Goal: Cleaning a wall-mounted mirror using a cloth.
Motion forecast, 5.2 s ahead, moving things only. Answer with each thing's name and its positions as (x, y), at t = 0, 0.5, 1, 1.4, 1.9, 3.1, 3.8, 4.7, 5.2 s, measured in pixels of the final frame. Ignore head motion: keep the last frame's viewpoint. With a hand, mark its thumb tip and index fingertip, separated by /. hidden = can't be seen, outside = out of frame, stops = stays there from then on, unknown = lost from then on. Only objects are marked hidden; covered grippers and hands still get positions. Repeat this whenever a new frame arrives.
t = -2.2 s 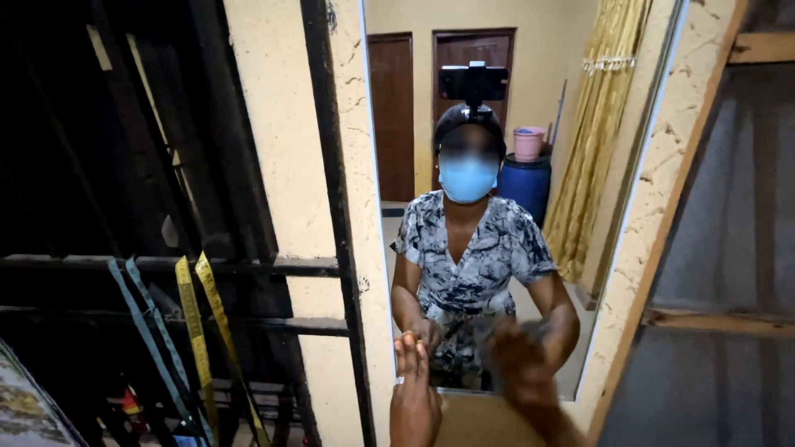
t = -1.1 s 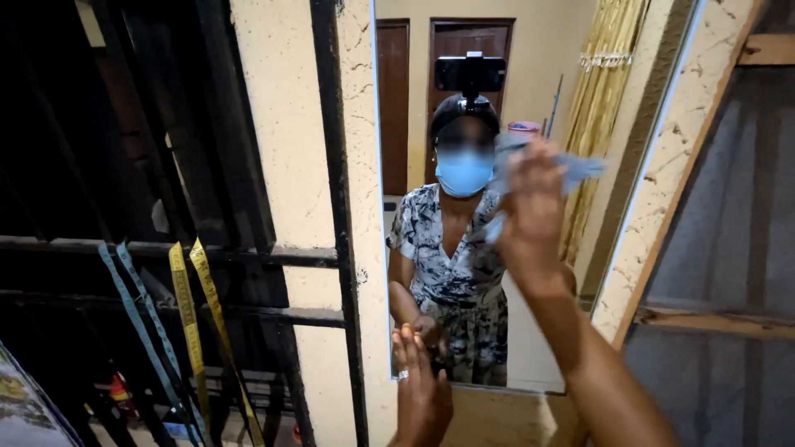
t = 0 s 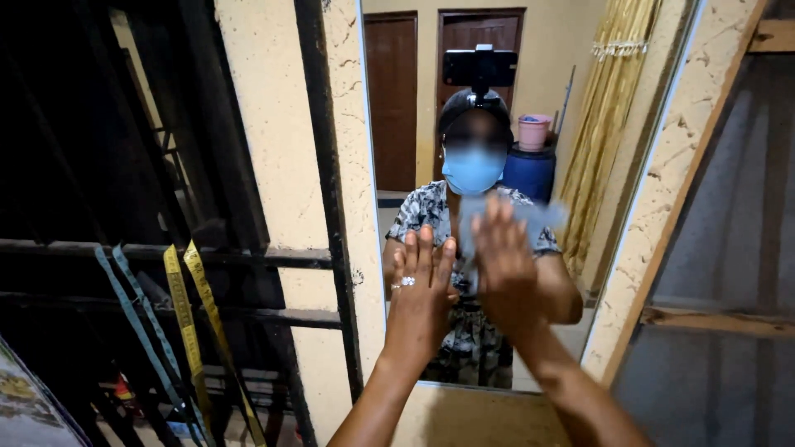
blue-grey cloth: (507, 223) (566, 177) (497, 309) (566, 189) (508, 245) (543, 198) (541, 211) (559, 202) (531, 137)
left hand: (452, 292)/(449, 240) (452, 290)/(447, 238) (457, 262)/(445, 207) (462, 232)/(470, 178) (458, 224)/(478, 179) (478, 240)/(489, 180) (479, 235)/(493, 180) stops
right hand: (490, 254)/(482, 216) (551, 198)/(561, 160) (483, 345)/(472, 310) (561, 207)/(571, 168) (511, 276)/(504, 247) (530, 227)/(532, 195) (540, 244)/(533, 213) (576, 227)/(559, 200) (547, 169)/(522, 135)

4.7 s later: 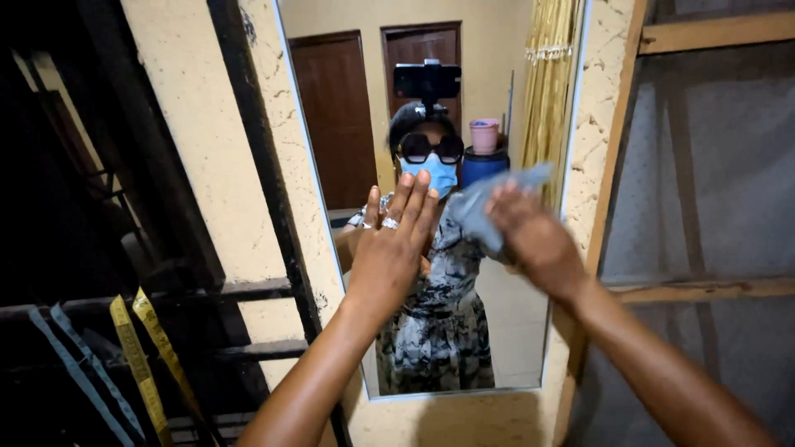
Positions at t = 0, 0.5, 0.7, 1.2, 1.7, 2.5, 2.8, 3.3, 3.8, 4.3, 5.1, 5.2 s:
blue-grey cloth: (491, 205) (457, 147) (496, 136) (459, 120) (460, 28) (534, 45) (484, 12) (490, 5) (452, 78) (371, 120) (358, 118) (354, 72)
left hand: (420, 240)/(430, 189) (425, 243)/(429, 190) (422, 241)/(430, 189) (424, 241)/(431, 190) (430, 251)/(433, 189) (424, 255)/(428, 188) (422, 246)/(431, 185) (425, 246)/(433, 186) (419, 246)/(432, 187) (423, 241)/(435, 201) (426, 240)/(431, 227) (424, 238)/(432, 208)
right hand: (509, 227)/(489, 203) (476, 176)/(447, 146) (514, 155)/(493, 115) (466, 145)/(453, 108) (454, 67)/(452, 12) (544, 72)/(553, 29) (494, 55)/outside (486, 36)/outside (453, 109)/(439, 74) (377, 140)/(352, 114) (353, 148)/(325, 125) (348, 117)/(320, 86)

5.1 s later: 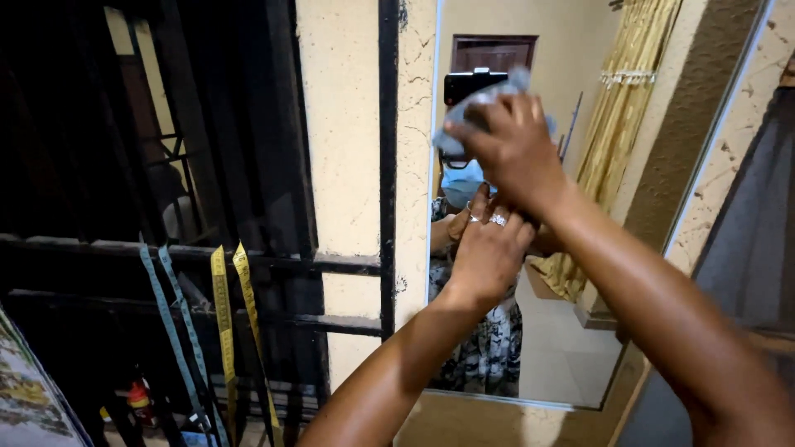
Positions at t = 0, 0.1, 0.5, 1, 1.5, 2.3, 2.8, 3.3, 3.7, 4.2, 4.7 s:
blue-grey cloth: (484, 114) (492, 68) (485, 113) (484, 46) (499, 34) (526, 140) (642, 113) (624, 124) (624, 232) (578, 173) (648, 158)
left hand: (518, 247)/(522, 235) (519, 244)/(531, 216) (520, 245)/(534, 209) (517, 240)/(527, 211) (513, 238)/(529, 201) (513, 248)/(532, 205) (520, 246)/(546, 197) (520, 253)/(549, 200) (525, 261)/(548, 199) (525, 258)/(543, 202) (520, 250)/(540, 202)
right hand: (469, 143)/(451, 117) (471, 112)/(455, 78) (475, 139)/(454, 111) (475, 72)/(452, 40) (476, 56)/(461, 33) (532, 160)/(518, 135) (641, 147)/(631, 115) (624, 147)/(620, 108) (621, 247)/(619, 219) (574, 198)/(570, 164) (655, 182)/(661, 133)

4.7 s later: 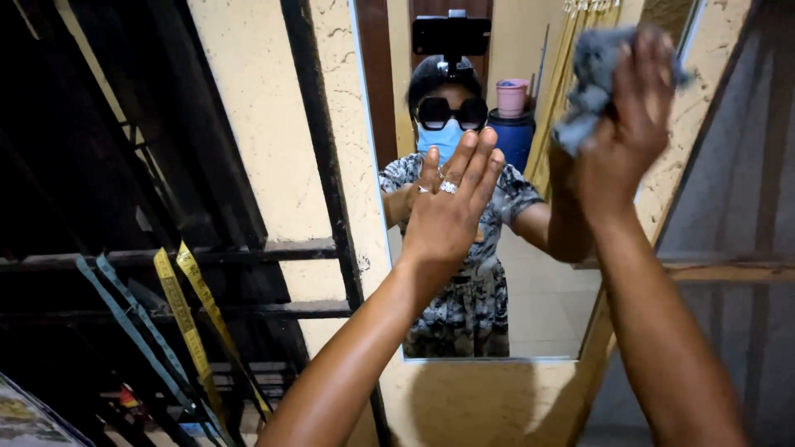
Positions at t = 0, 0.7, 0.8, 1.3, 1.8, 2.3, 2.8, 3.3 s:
blue-grey cloth: (606, 84) (596, 148) (566, 133) (582, 199) (547, 286) (466, 318) (513, 275) (546, 283)
left hand: (476, 205)/(491, 150) (477, 209)/(491, 147) (476, 215)/(490, 146) (473, 220)/(491, 151) (467, 211)/(486, 154) (464, 211)/(481, 153) (460, 213)/(480, 152) (467, 219)/(487, 151)
right hand: (616, 112)/(618, 51) (589, 161)/(592, 127) (559, 160)/(554, 117) (540, 226)/(569, 192) (521, 318)/(526, 282) (469, 335)/(460, 314) (504, 309)/(503, 277) (533, 322)/(533, 305)

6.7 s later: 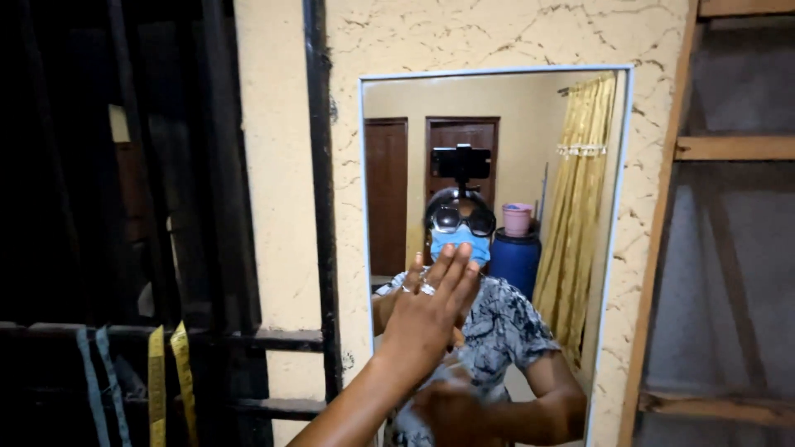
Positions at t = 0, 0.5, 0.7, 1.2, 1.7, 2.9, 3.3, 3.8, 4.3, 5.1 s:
blue-grey cloth: (441, 391) (459, 370) (467, 361) (489, 335) (440, 198) (444, 200) (471, 204) (480, 216) (432, 145) (455, 163)
left hand: (458, 311)/(471, 263) (460, 316)/(471, 263) (462, 311)/(472, 264) (461, 319)/(471, 263) (470, 322)/(470, 284) (501, 252)/(471, 201) (505, 248)/(478, 206) (493, 236)/(493, 197) (471, 152)/(417, 117) (469, 191)/(448, 135)

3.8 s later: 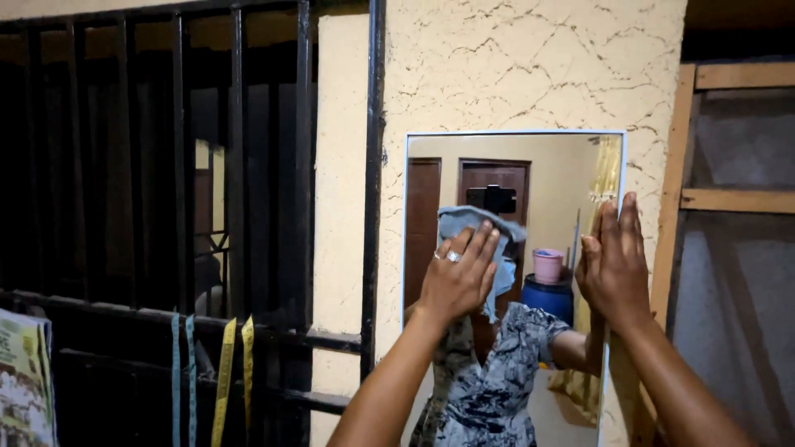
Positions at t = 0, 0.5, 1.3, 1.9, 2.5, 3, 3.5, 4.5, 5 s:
blue-grey cloth: (482, 246) (444, 186) (462, 201) (444, 200) (456, 184) (466, 220) (461, 215) stops
left hand: (493, 264)/(492, 231) (476, 193)/(433, 164) (474, 224)/(457, 179) (454, 214)/(435, 177) (479, 195)/(448, 163) (490, 248)/(461, 198) (489, 237)/(457, 190) stops
right hand: (588, 239)/(610, 201) (586, 238)/(608, 198) (582, 242)/(606, 202) (584, 246)/(609, 207) (592, 245)/(610, 207) (602, 245)/(610, 211) (599, 248)/(610, 213) (603, 252)/(614, 227) (603, 257)/(615, 229)

